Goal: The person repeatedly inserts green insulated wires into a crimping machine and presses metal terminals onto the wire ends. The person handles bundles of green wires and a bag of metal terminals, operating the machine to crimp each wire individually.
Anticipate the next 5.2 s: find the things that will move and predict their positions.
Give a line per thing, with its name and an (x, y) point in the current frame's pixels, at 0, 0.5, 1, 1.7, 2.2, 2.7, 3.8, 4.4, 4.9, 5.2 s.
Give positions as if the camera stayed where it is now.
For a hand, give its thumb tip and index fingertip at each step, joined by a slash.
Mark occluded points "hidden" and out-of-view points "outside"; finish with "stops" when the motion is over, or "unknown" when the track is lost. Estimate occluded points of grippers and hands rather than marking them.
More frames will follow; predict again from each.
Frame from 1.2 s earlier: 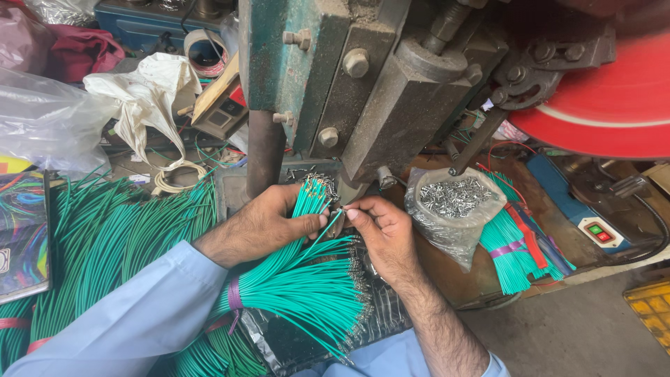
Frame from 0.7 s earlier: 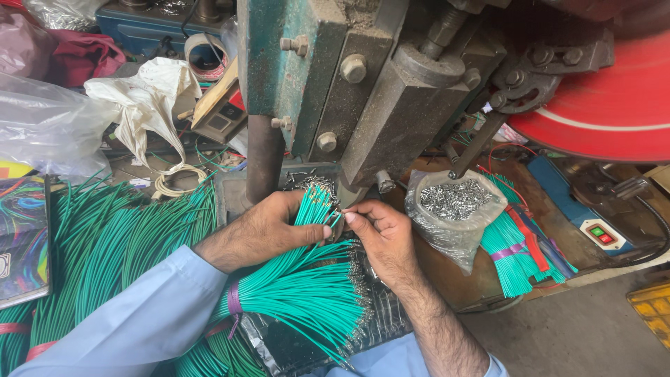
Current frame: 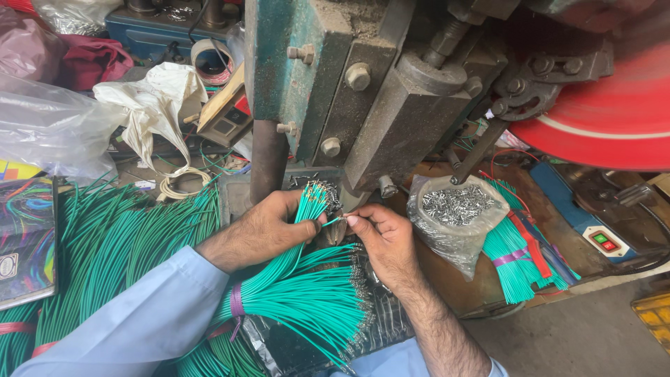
small metal terminal: hidden hidden hidden (364, 225) (345, 215) stops
right hand: (351, 220)/(344, 217) (353, 222)/(348, 215) (387, 257)/(382, 249) (375, 229)/(370, 222) (351, 218)/(347, 214) (349, 219)/(345, 214) (353, 226)/(348, 217) stops

